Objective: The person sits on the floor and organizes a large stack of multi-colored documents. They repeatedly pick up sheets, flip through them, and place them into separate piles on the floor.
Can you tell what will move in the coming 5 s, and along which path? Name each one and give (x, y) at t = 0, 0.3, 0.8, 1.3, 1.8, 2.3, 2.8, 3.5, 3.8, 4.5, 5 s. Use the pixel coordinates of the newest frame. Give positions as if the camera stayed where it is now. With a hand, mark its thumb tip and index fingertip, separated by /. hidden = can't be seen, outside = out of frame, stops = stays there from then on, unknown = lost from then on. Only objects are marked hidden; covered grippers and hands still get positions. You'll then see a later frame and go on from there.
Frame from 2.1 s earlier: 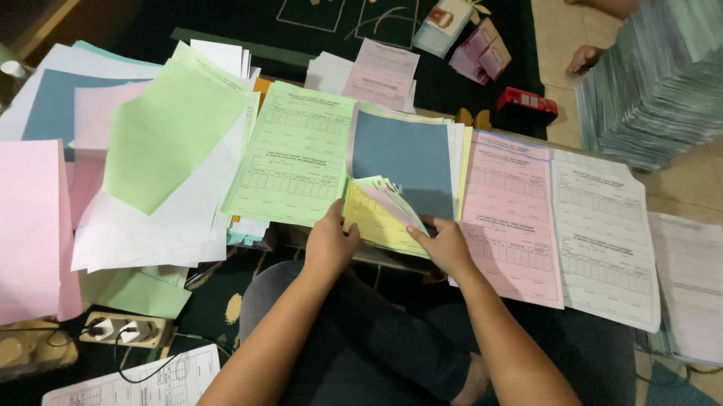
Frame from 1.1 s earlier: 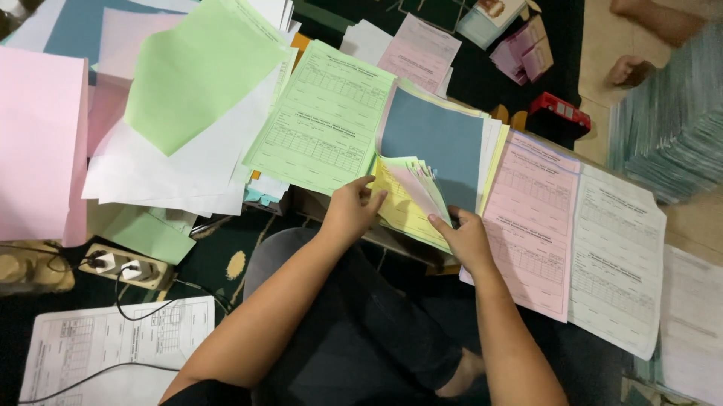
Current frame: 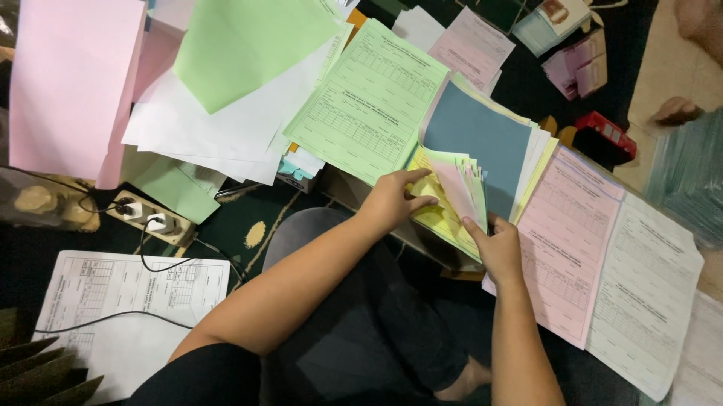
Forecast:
stack of multi-colored forms with blue top sheet: (474, 158) (478, 160) (477, 158) (476, 157) (475, 156) (474, 153) (470, 154) (473, 155) (470, 155) (468, 170) (471, 174)
left hand: (435, 201)/(426, 175) (440, 210)/(428, 170) (440, 211)/(426, 166) (441, 207)/(425, 166) (439, 215)/(429, 173) (434, 200)/(419, 170) (434, 201)/(418, 175) (402, 191)/(398, 177) (407, 201)/(399, 180) (399, 218)/(401, 207) (420, 251)/(431, 234)
right hand: (464, 221)/(472, 219) (463, 222)/(470, 219) (463, 222)/(471, 218) (465, 224)/(471, 221) (461, 221)/(466, 222) (460, 215)/(471, 203) (438, 215)/(438, 209) (473, 222)/(460, 203) (468, 223)/(457, 204) (480, 244)/(465, 226) (470, 248)/(467, 220)

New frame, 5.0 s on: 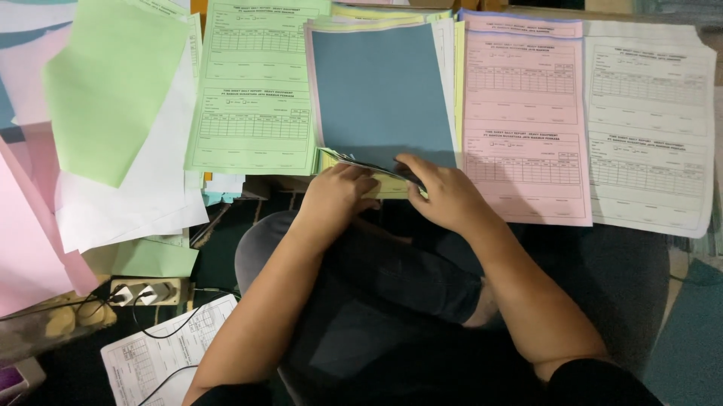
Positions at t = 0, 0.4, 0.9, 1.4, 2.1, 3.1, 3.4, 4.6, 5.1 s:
left hand: (371, 205)/(374, 184) (372, 199)/(370, 189) (369, 181)/(373, 176) (371, 177)/(371, 178) (391, 182)/(383, 184) (374, 174)/(365, 169) (320, 167)/(316, 159) (335, 168)/(327, 160) (341, 172)/(327, 153)
right hand: (414, 184)/(397, 156) (413, 183)/(398, 157) (413, 182)/(396, 182) (411, 195)/(405, 185) (402, 191)/(399, 184) (404, 190)/(400, 183) (400, 196)/(396, 183) (398, 189)/(396, 182) (396, 190)/(394, 183)

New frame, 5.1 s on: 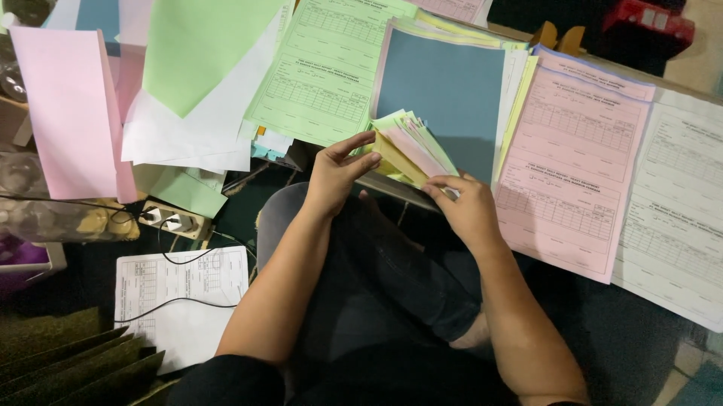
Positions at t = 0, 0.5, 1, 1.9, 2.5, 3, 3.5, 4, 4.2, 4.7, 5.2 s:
stack of multi-colored forms with blue top sheet: (438, 108) (439, 109) (441, 107) (438, 104) (441, 103) outside (325, 40) (330, 45) (333, 46) (323, 50) (415, 52)
left hand: (381, 159)/(372, 138) (381, 155)/(375, 140) (368, 148)/(368, 144) (362, 189)/(371, 164) (391, 152)/(392, 145) (291, 144)/(296, 116) (272, 125)/(274, 127) (283, 151)/(289, 131) (285, 149)/(292, 124) (274, 117)/(277, 116) (405, 262)/(412, 252)
right hand: (428, 189)/(428, 182) (428, 190)/(428, 183) (424, 192)/(427, 182) (447, 188)/(429, 177) (438, 183)/(459, 190) (384, 56)/(363, 24) (329, 107)/(335, 98) (331, 124)/(342, 111) (331, 124)/(342, 112) (314, 126)/(328, 116) (502, 79)/(514, 78)

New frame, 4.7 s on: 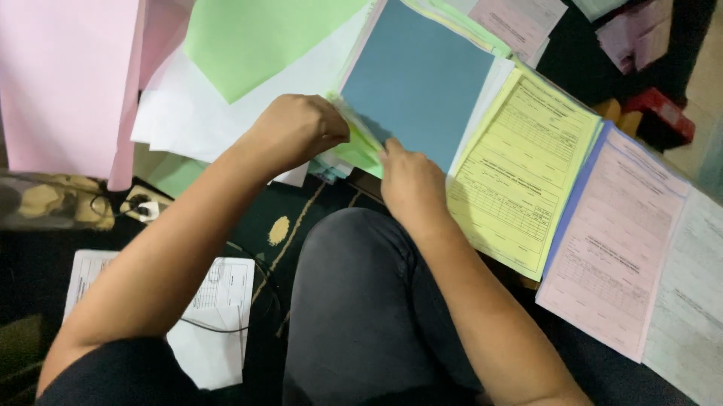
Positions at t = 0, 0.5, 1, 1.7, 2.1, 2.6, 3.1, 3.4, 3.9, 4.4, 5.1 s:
stack of multi-colored forms with blue top sheet: (416, 85) (514, 116) outside (703, 289) (693, 282) (702, 294) outside (608, 233) (608, 215) (522, 172) (467, 77)
left hand: (339, 136)/(343, 136) (471, 313)/(482, 304) (608, 357)/(640, 331) (610, 332)/(612, 336) (620, 357)/(635, 345) (648, 354)/(644, 356) (522, 316)/(546, 278) (514, 312)/(524, 291) (517, 264)/(517, 250) (439, 212)/(443, 210) (348, 188)/(348, 170)
right hand: (385, 156)/(391, 147) (586, 161)/(581, 159) outside (675, 358)/(662, 337) (673, 353)/(660, 338) (653, 360)/(660, 337) outside (594, 312)/(582, 288) (629, 306)/(654, 316) (495, 253)/(495, 233) (470, 141)/(469, 139)

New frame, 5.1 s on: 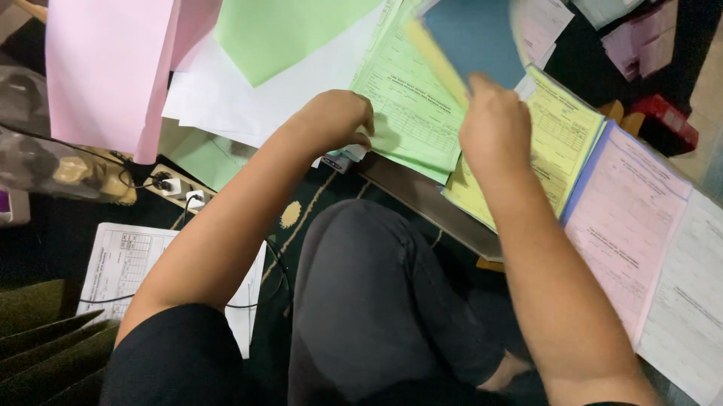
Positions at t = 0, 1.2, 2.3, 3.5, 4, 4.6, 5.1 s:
stack of multi-colored forms with blue top sheet: (474, 39) (454, 76) (694, 278) (693, 289) (688, 290) (696, 292) outside
left hand: (362, 148)/(363, 132) (374, 123)/(378, 119) (605, 321)/(606, 316) (615, 321)/(612, 323) (618, 323)/(615, 327) (645, 333)/(640, 333) (527, 285)/(553, 258)
right hand: (476, 100)/(474, 99) (402, 146)/(418, 138) (676, 345)/(667, 320) (656, 357)/(656, 329) (639, 349)/(645, 329) (631, 347)/(643, 327) outside

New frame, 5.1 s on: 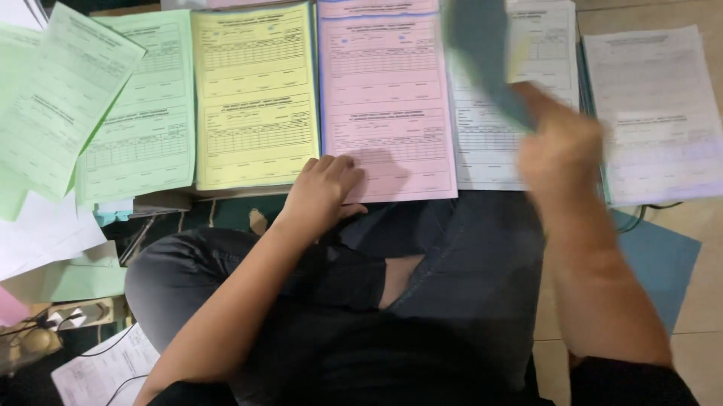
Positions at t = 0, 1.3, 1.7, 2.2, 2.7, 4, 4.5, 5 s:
stack of multi-colored forms with blue top sheet: (486, 56) (267, 29) (236, 82) (274, 85) (270, 75) (135, 112) (117, 132) (120, 94)
green printed form sheet: (62, 99) (62, 99) (62, 99) (71, 90) (83, 83) hidden hidden hidden
left hand: (359, 207)/(359, 171) (243, 186)/(234, 161) (241, 168)/(240, 165) (31, 145)/(27, 146) (58, 143)/(64, 152) (178, 188)/(193, 210) (95, 198)/(157, 201) (141, 231)/(163, 220)
right hand: (535, 105)/(521, 83) (320, 94)/(316, 76) (264, 156)/(257, 143) (291, 156)/(306, 154) (291, 150)/(304, 145) (180, 185)/(167, 167) (136, 213)/(159, 181) (162, 139)/(189, 143)

